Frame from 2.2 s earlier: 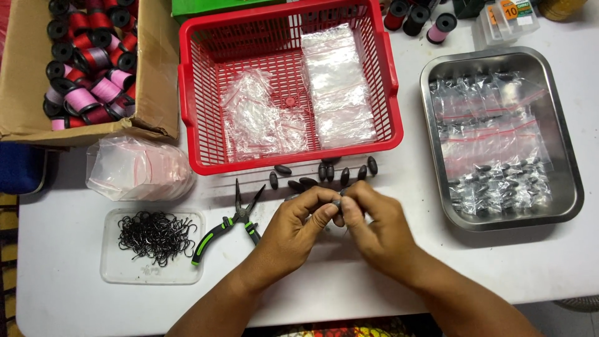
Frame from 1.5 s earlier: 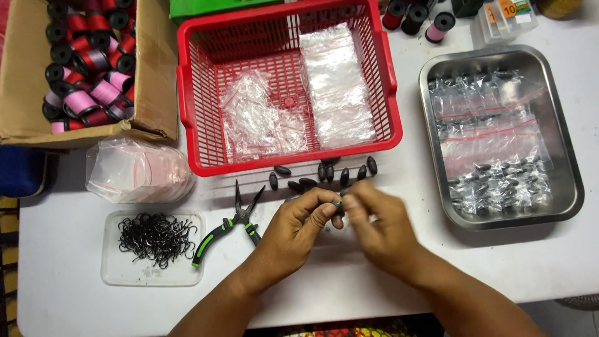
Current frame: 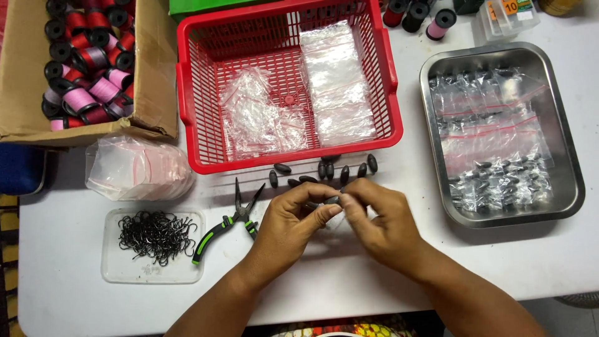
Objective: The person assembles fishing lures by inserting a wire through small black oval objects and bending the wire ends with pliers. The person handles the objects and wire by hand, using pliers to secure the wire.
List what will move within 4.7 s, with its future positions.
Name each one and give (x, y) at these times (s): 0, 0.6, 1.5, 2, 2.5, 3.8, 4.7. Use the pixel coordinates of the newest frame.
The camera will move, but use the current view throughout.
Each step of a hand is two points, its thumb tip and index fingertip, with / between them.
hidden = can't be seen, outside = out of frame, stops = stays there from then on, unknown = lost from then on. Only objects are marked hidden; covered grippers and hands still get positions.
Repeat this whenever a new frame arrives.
thin bent metal wire: (343, 215) (355, 212) (363, 211) (358, 214) (350, 222) (401, 190) (386, 190)
left hand: (342, 206)/(342, 193) (337, 202)/(345, 194) (327, 203)/(339, 217) (327, 201)/(341, 217) (332, 201)/(347, 205) (332, 205)/(339, 193) (334, 201)/(344, 187)
right hand: (353, 190)/(348, 200) (361, 184)/(356, 197) (364, 192)/(363, 202) (367, 190)/(365, 203) (365, 189)/(358, 203) (432, 159)/(423, 174) (413, 166)/(399, 180)

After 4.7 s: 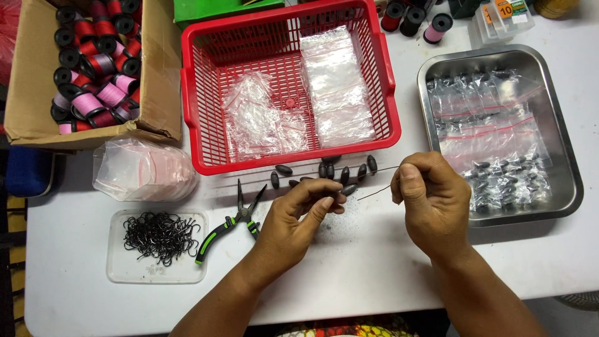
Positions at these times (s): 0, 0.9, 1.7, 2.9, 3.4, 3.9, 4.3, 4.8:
black oval sinker: (332, 196) (333, 199) (335, 201) (337, 202) (337, 206) (336, 208) (336, 210) (338, 202)
thin bent metal wire: (384, 187) (372, 201) (365, 204) hidden (343, 224) (343, 225) (345, 227) (346, 221)
left hand: (332, 198)/(343, 186) (338, 204)/(334, 184) (341, 207)/(338, 193) (333, 200)/(346, 207) (330, 205)/(341, 213) (330, 202)/(343, 217) (330, 204)/(343, 220) (340, 208)/(344, 198)
right hand: (409, 164)/(396, 177) (391, 177)/(381, 195) (377, 177)/(370, 192) (354, 192)/(351, 208) (353, 199)/(352, 212) (352, 199)/(351, 213) (355, 198)/(357, 215) (348, 197)/(343, 207)

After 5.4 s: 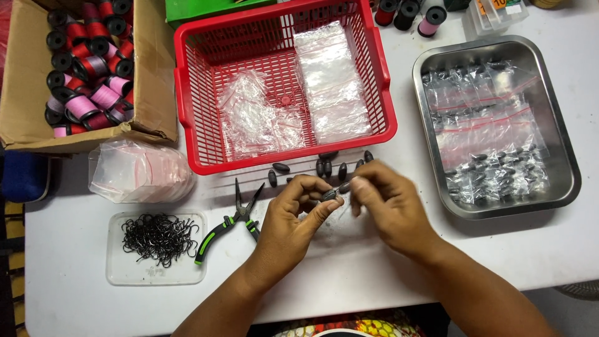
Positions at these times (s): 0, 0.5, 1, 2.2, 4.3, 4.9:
left hand: (336, 199)/(331, 185) (337, 201)/(335, 191) (335, 199)/(340, 191) (324, 193)/(341, 210) (325, 194)/(332, 190) (320, 187)/(329, 181)
right hand: (355, 183)/(344, 192) (361, 183)/(350, 192) (362, 183)/(352, 193) (355, 190)/(348, 204) (349, 307)/(359, 297) unknown

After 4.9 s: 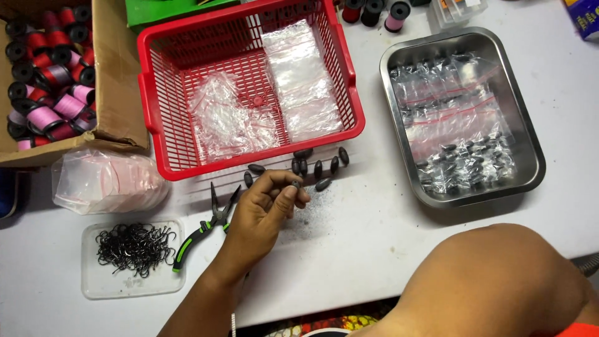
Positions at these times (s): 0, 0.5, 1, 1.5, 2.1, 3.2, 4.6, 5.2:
black oval sinker: (295, 185) (278, 181) (276, 181) (278, 183) (276, 185) (280, 188) (334, 172) (346, 171)
thin bent metal wire: hidden (282, 275) (322, 212) (327, 196) (363, 166) (354, 144) stops
left hand: (290, 188)/(300, 181) (280, 187)/(281, 175) (274, 188)/(277, 175) (281, 190)/(274, 180) (278, 189)/(278, 177) (282, 194)/(279, 177) (201, 241)/(197, 224) (206, 244)/(201, 225)

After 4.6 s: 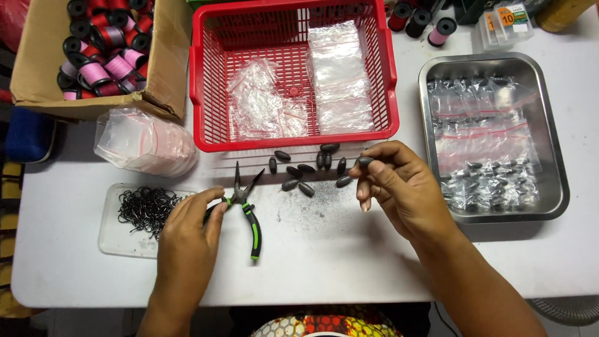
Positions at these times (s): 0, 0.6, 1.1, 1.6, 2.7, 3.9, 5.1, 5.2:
black oval sinker: (365, 162) (378, 162) (371, 161) (375, 153) (331, 173) (327, 167) (324, 176) (321, 181)
black and green needle-nose pliers: (238, 201) (237, 202) (218, 212) (277, 222) (291, 225) stops
left hand: (225, 209)/(223, 192) (225, 215)/(224, 196) (242, 202)/(233, 189) (320, 187)/(316, 205) (321, 191)/(311, 197) (312, 199)/(310, 210) stops
right hand: (374, 166)/(368, 158) (388, 154)/(368, 166) (375, 164)/(370, 152) (376, 159)/(369, 141) (331, 177)/(328, 161) (323, 174)/(321, 161) (320, 181)/(316, 169) (318, 184)/(315, 170)

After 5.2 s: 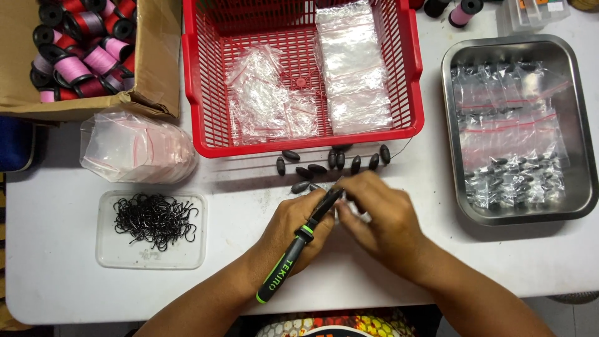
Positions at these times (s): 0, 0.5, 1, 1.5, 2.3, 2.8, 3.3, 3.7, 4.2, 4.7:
black oval sinker: (341, 192) (341, 196) (343, 192) (361, 167) (360, 171) (349, 182) (353, 174) (360, 176) hidden hidden
left hand: (330, 209)/(327, 222) (331, 214)/(329, 225) (332, 214)/(329, 225) (329, 210)/(325, 226) (321, 197)/(321, 211) (334, 202)/(344, 171) (334, 204)/(344, 172) (333, 197)/(342, 203) (337, 211)/(339, 213) (342, 211)/(338, 217)
right hand: (338, 195)/(333, 180) (338, 195)/(332, 182) (341, 194)/(336, 181) (358, 171)/(358, 161) (358, 180)/(354, 166) (351, 185)/(344, 173) (356, 179)/(352, 167) (356, 185)/(354, 168) (340, 203)/(337, 186) (344, 198)/(341, 184)

